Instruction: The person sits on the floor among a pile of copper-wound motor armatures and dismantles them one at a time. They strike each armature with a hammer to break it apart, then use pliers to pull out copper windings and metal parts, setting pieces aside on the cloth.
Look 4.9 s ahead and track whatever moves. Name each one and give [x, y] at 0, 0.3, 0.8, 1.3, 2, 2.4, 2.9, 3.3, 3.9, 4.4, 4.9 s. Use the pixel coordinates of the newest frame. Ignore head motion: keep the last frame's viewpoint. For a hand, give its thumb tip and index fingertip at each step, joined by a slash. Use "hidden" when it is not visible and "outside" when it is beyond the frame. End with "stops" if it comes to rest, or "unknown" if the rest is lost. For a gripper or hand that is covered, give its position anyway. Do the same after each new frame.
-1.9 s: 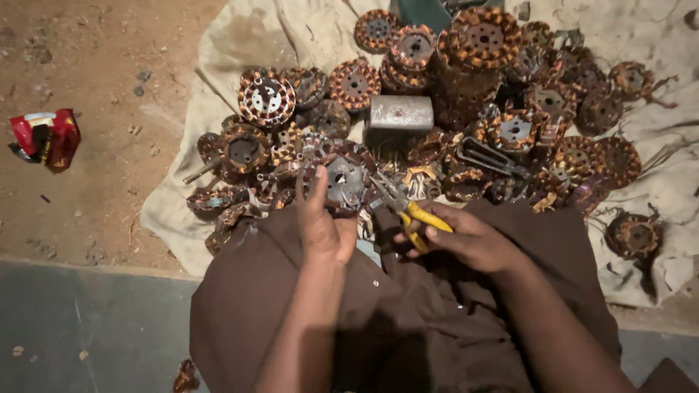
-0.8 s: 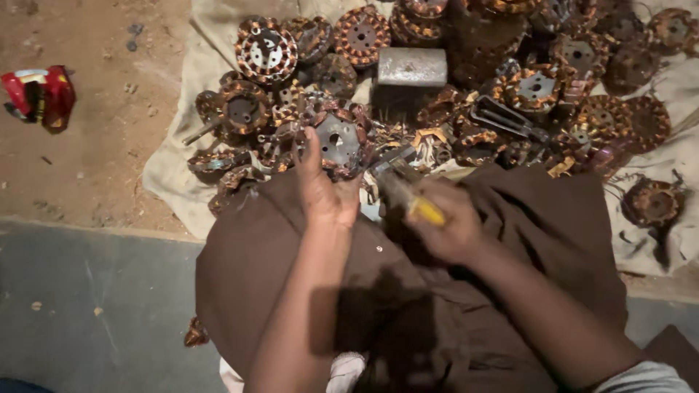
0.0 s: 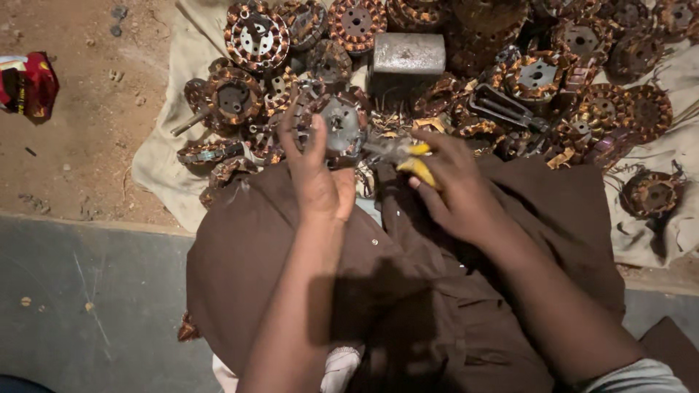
copper-wound armature with grey core: [336, 126] [340, 125] [344, 128] [337, 127] [313, 126] [314, 122] [314, 123] [327, 123] [353, 128] [416, 157] [397, 160]
yellow-handled pliers: [400, 154] [410, 142] [410, 144] [450, 138] [396, 169] [389, 160] [385, 164] [400, 173] [420, 139] [447, 127] [458, 122]
left hand: [318, 119]/[295, 99] [319, 121]/[303, 103] [325, 122]/[310, 95] [308, 124]/[331, 105] [292, 127]/[307, 107] [288, 122]/[288, 99] [295, 121]/[279, 100] [291, 119]/[316, 97] [308, 130]/[329, 85] [407, 148]/[379, 102] [396, 156]/[364, 135]
right hand: [415, 184]/[414, 155] [428, 173]/[433, 147] [435, 175]/[435, 151] [430, 163]/[424, 178] [408, 192]/[408, 169] [403, 186]/[403, 167] [397, 188]/[401, 172] [398, 187]/[402, 185] [423, 155]/[412, 149] [473, 146]/[417, 135] [429, 163]/[437, 162]

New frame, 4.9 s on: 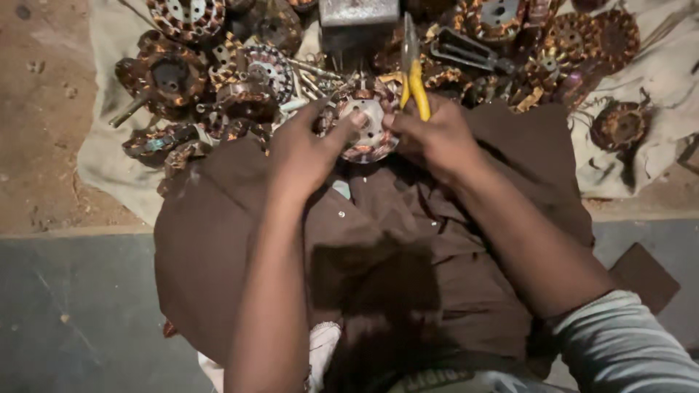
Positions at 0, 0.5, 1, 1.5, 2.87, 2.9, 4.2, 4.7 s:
copper-wound armature with grey core: [364, 122] [236, 101] stops
yellow-handled pliers: [413, 72] [451, 63] [414, 75] [382, 85] stops
left hand: [355, 118]/[320, 99] [193, 86]/[165, 63] [260, 79]/[230, 55] [289, 88]/[258, 57] [289, 74]/[262, 39] [288, 74]/[262, 40] [333, 85]/[329, 79] [330, 83]/[322, 90]
right hand: [393, 121]/[401, 119] [432, 69]/[422, 79] [353, 121]/[347, 95] [325, 111]/[334, 93] [345, 87]/[340, 68] [345, 83]/[345, 68] [347, 98]/[354, 95] [350, 92]/[353, 88]

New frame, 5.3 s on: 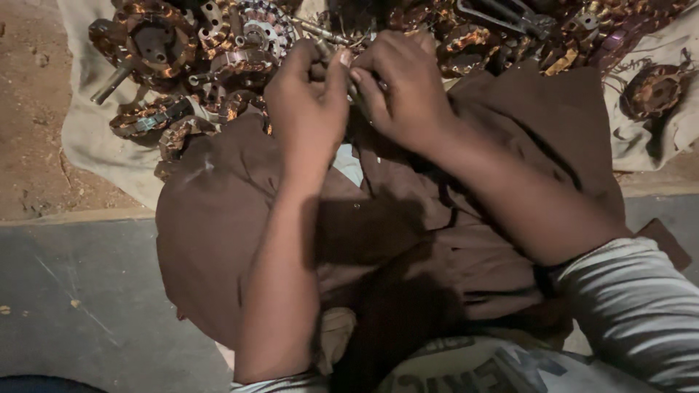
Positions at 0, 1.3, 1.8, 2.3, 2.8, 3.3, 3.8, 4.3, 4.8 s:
metal shaft: [345, 76] [361, 58] outside hidden hidden hidden hidden hidden hidden
metal shaft: hidden hidden hidden hidden hidden [386, 71] [370, 63] outside outside
left hand: [343, 53]/[329, 67] [356, 57]/[333, 15] [283, 23]/[269, 4] [308, 23]/outside [250, 16]/[243, 1] [372, 85]/[371, 61] [370, 66]/[395, 57] [315, 60]/[299, 23] [337, 54]/[319, 19]
right hand: [357, 71]/[365, 66] [371, 93]/[370, 63] outside outside [338, 57]/[328, 29] [401, 42]/[390, 52] [393, 51]/[383, 12] outside outside

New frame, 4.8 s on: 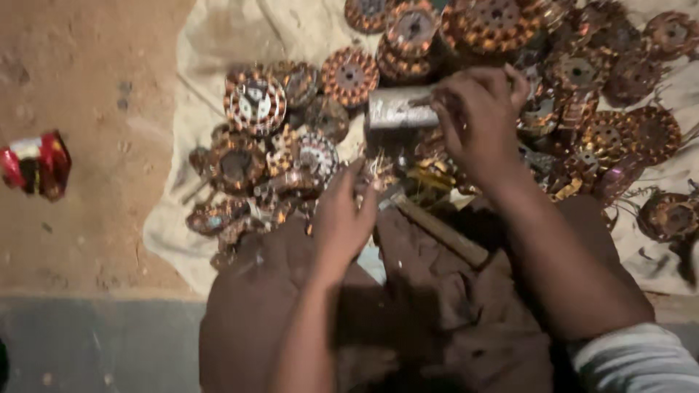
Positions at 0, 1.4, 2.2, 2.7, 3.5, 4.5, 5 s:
metal shaft: [435, 99] [396, 175] [389, 206] [380, 231] [384, 224] [381, 238] [349, 224]
left hand: [373, 184]/[361, 159] [398, 198]/[409, 186] [387, 179]/[384, 188] [372, 177]/[384, 195] [371, 186]/[381, 203] [363, 177]/[372, 188] [305, 185]/[340, 190]
right hand: [432, 106]/[434, 91] [403, 176]/[410, 179] [397, 200]/[413, 204] [379, 213]/[402, 216] [397, 209]/[418, 226] [394, 205]/[407, 206] [451, 155]/[457, 140]

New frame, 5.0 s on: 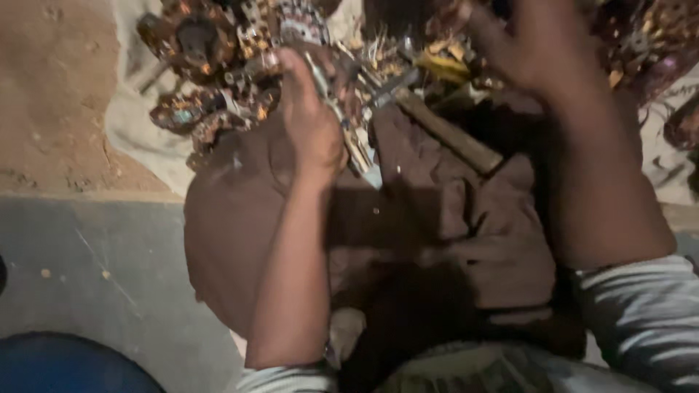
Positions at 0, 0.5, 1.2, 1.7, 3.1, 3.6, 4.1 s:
yellow-handled pliers: [439, 66] [439, 66] hidden hidden [457, 80] [402, 84] [389, 85]
metal shaft: [340, 115] [348, 111] [359, 112] [370, 118] [340, 97] [327, 91] [327, 91]
left hand: [281, 58]/[329, 69] [300, 47]/[341, 61] [315, 63]/[353, 65] [345, 45]/[357, 68] [298, 22]/[356, 31] [281, 21]/[336, 33] [277, 25]/[331, 40]
right hand: [474, 24]/[485, 2] [453, 18]/outside [368, 120]/[376, 92] [382, 95]/[391, 91] [442, 128]/[424, 130] [418, 105]/[424, 71] [418, 110]/[419, 78]

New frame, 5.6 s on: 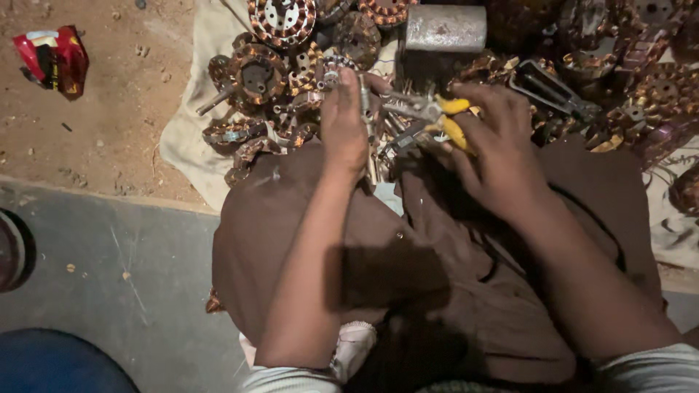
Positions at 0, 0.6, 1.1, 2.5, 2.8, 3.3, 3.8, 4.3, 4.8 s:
yellow-handled pliers: [435, 114] [412, 125] [412, 127] [502, 101] [454, 114] [462, 94] outside [518, 64] [509, 61]
metal shaft: [368, 126] [361, 122] [361, 126] [375, 129] [374, 128] [441, 151] hidden hidden hidden
left hand: [343, 71]/[383, 92] [331, 67]/[372, 84] [329, 66]/[369, 84] [359, 74]/[383, 96] [352, 73]/[379, 91] [352, 72]/[377, 74] [262, 61]/[280, 56] [397, 115]/[391, 108] [386, 116]/[384, 114]
right hand: [447, 150]/[450, 117] [434, 156]/[431, 130] [424, 157]/[427, 131] [508, 129]/[484, 152] [454, 123]/[437, 119] [457, 157]/[451, 116] outside [523, 79]/[503, 75] [512, 79]/[492, 72]

